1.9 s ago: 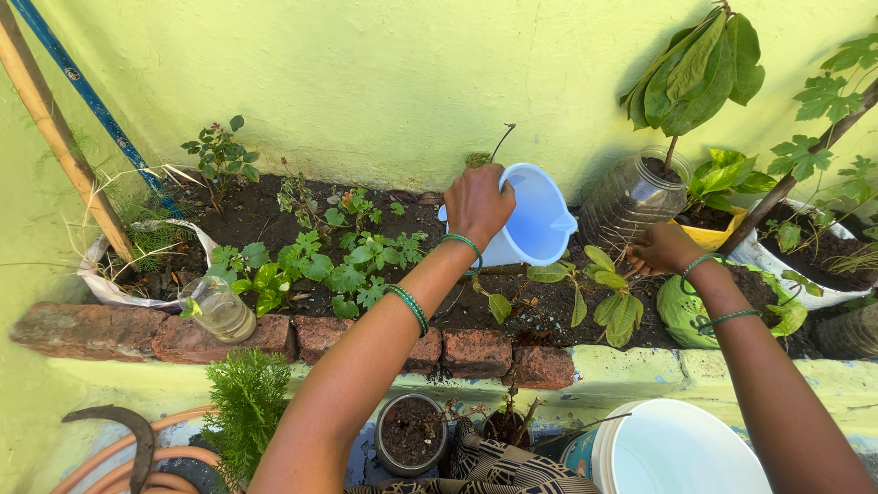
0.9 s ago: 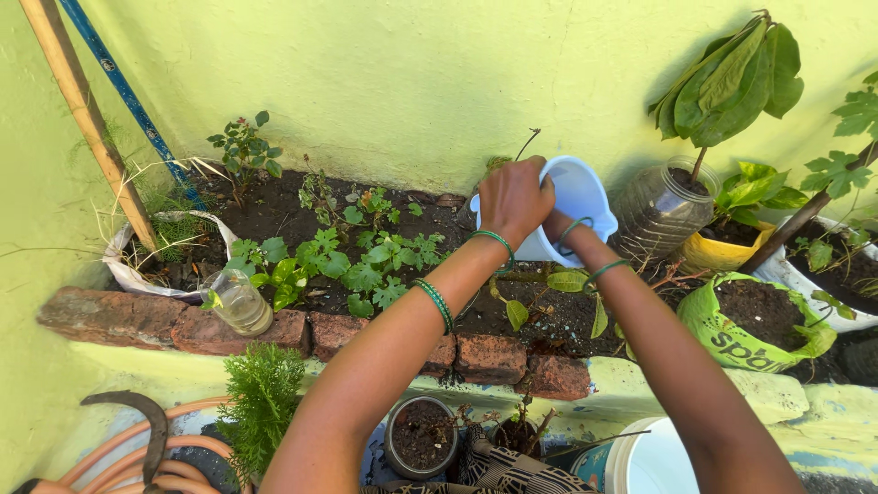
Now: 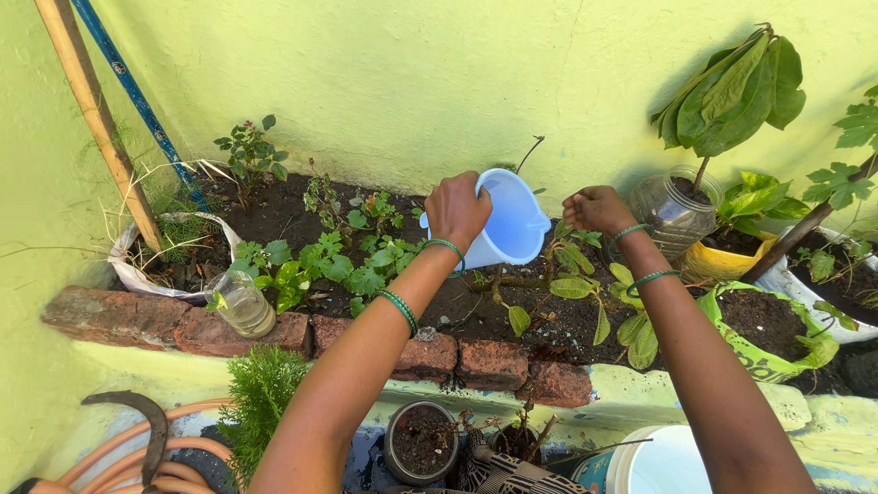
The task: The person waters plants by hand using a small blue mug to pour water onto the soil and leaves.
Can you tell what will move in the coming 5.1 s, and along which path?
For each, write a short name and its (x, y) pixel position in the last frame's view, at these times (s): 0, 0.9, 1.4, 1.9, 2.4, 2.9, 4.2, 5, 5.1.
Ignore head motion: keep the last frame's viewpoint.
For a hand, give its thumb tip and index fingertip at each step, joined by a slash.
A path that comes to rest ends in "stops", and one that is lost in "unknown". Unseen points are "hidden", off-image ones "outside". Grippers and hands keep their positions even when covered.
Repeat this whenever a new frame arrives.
light blue plastic mug: (499, 222) (524, 231) (526, 225) (482, 233) (476, 239) (505, 245) (447, 243) (485, 239) (486, 239)
left hand: (482, 189)/(476, 189) (514, 196)/(508, 192) (511, 192)/(507, 187) (466, 201)/(461, 200) (457, 209)/(451, 208) (493, 214)/(490, 208) (426, 218)/(422, 218) (471, 213)/(466, 211) (471, 213)/(467, 210)
right hand: (576, 195)/(567, 206) (520, 228)/(518, 228) (539, 205)/(549, 222) (531, 245)/(530, 256) (536, 258)/(530, 259) (491, 248)/(494, 245) (522, 207)/(520, 209) (465, 255)/(465, 244) (466, 254)/(466, 245)

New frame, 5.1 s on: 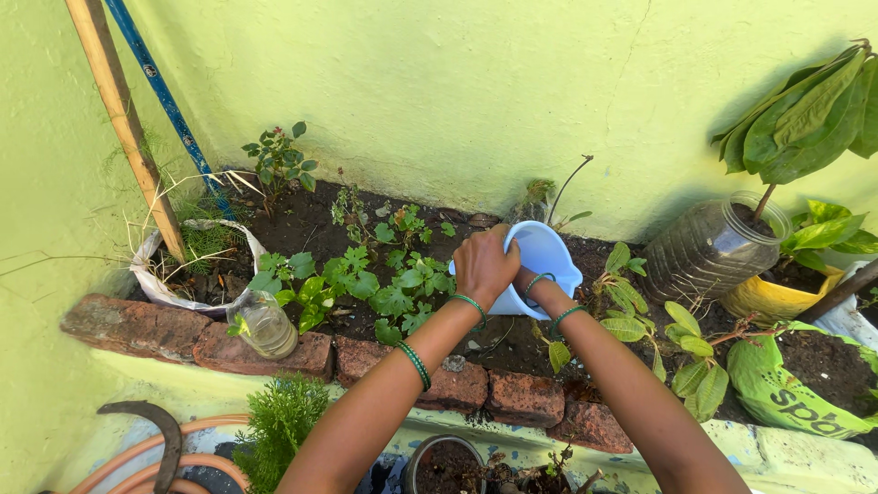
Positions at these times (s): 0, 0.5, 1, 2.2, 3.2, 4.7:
light blue plastic mug: (528, 270) (491, 265) (485, 270) (482, 274) stops
left hand: (514, 242)/(508, 237) (478, 235)/(474, 228) (470, 241)/(465, 241) (465, 246)/(461, 246) stops
right hand: (497, 276)/(497, 265) (537, 237)/(541, 254) (558, 207)/(558, 208) (522, 249)/(531, 269) (575, 192)/(573, 185) (596, 174)/(586, 178)

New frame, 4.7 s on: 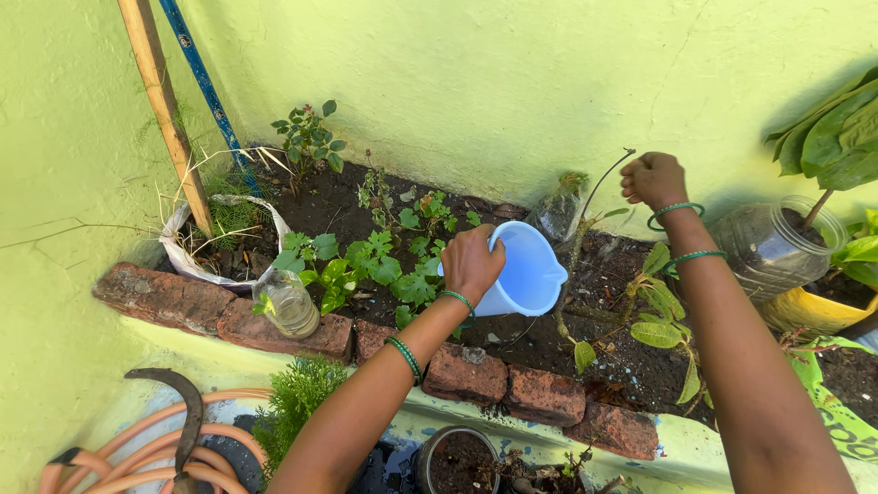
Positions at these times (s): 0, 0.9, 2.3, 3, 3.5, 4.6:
light blue plastic mug: (513, 272) (528, 286) (497, 270) (556, 291) (536, 282) (375, 234)
left hand: (498, 241)/(494, 234) (514, 263)/(510, 244) (482, 245)/(473, 227) (551, 267)/(546, 246) (525, 256)/(518, 237) (353, 211)/(347, 208)
right hand: (634, 170)/(623, 174) (510, 278)/(508, 275) (566, 231)/(563, 226) (527, 277)/(525, 267) (529, 256)/(530, 269) (440, 176)/(440, 178)

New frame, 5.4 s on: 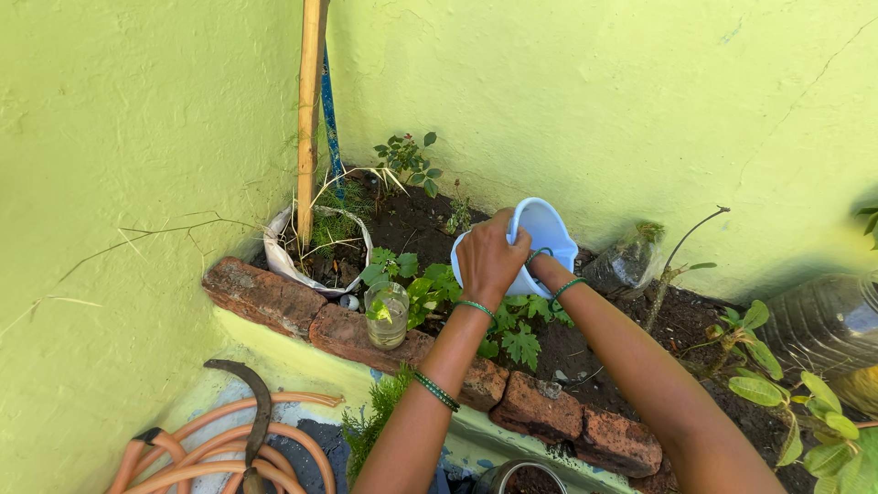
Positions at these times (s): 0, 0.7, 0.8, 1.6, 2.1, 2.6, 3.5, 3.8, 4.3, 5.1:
light blue plastic mug: (525, 251) (485, 231) (482, 228) (503, 242) (462, 221) (431, 212) (493, 250) (486, 243) stops
left hand: (520, 228)/(511, 223) (472, 209)/(460, 205) (469, 207)/(459, 203) (497, 215)/(491, 204) (449, 198)/(437, 189) (409, 189)/(399, 183) (491, 220)/(485, 207) (482, 216)/(473, 210) (467, 214)/(455, 205) (474, 219)/(465, 200)
right hand: (497, 242)/(498, 239) (540, 165)/(538, 159) (541, 166)/(542, 157) (483, 228)/(479, 217) (480, 165)/(484, 187) (496, 161)/(485, 169) (482, 228)/(474, 225) (477, 229)/(482, 234) (568, 179)/(570, 167) (466, 234)/(464, 226)

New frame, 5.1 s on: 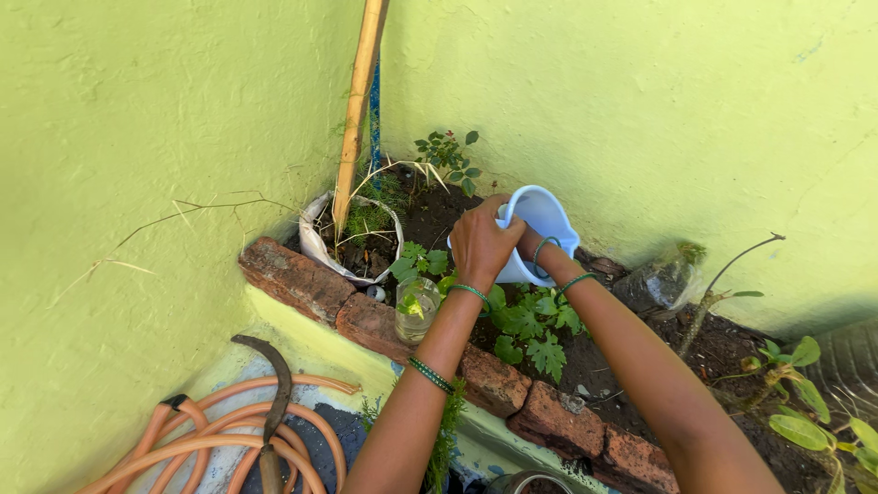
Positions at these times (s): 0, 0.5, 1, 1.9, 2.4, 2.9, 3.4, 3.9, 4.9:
light blue plastic mug: (525, 240) (482, 219) (421, 211) (494, 224) (440, 225) (443, 211) (476, 219) (537, 254) (506, 242)
left hand: (516, 221)/(507, 200) (472, 199)/(459, 190) (408, 195)/(394, 181) (483, 213)/(476, 192) (434, 212)/(424, 195) (434, 201)/(420, 181) (467, 204)/(457, 184) (528, 230)/(523, 215) (493, 222)/(484, 208)
right hand: (497, 234)/(495, 226) (483, 189)/(494, 207) (484, 163)/(470, 156) (467, 216)/(465, 212) (457, 221)/(482, 238) (477, 238)/(478, 252) (484, 227)/(478, 222) (508, 244)/(506, 238) (573, 271)/(562, 266)

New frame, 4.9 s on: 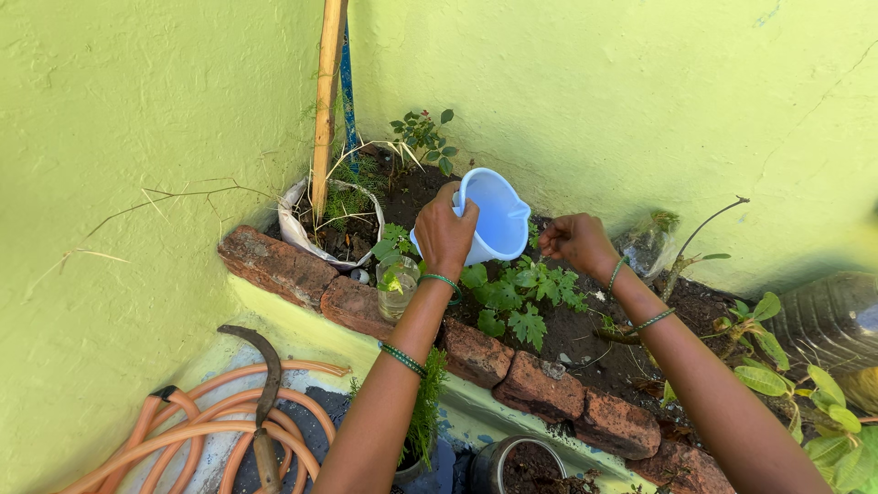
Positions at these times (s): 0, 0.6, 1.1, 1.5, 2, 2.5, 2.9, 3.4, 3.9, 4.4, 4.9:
light blue plastic mug: (483, 220) (513, 238) (529, 238) (511, 238) (515, 237) (543, 240) (546, 237) (498, 217) (490, 209) (543, 226) (486, 202)
left hand: (469, 200)/(460, 187) (507, 213)/(503, 197) (522, 215)/(518, 202) (501, 213)/(494, 201) (505, 214)/(498, 202) (535, 216)/(532, 200) (541, 214)/(536, 199) (488, 199)/(480, 190) (479, 193)/(469, 183) (540, 205)/(534, 189) (470, 188)/(460, 178)
right hand: (552, 246)/(541, 242) (520, 234)/(515, 232) (521, 233)/(520, 235) (577, 209)/(578, 234) (633, 202)/(629, 199) (519, 240)/(514, 236) (527, 239)/(519, 234) (556, 190)/(554, 218) (567, 178)/(562, 172) (523, 220)/(516, 217) (512, 170)/(503, 184)

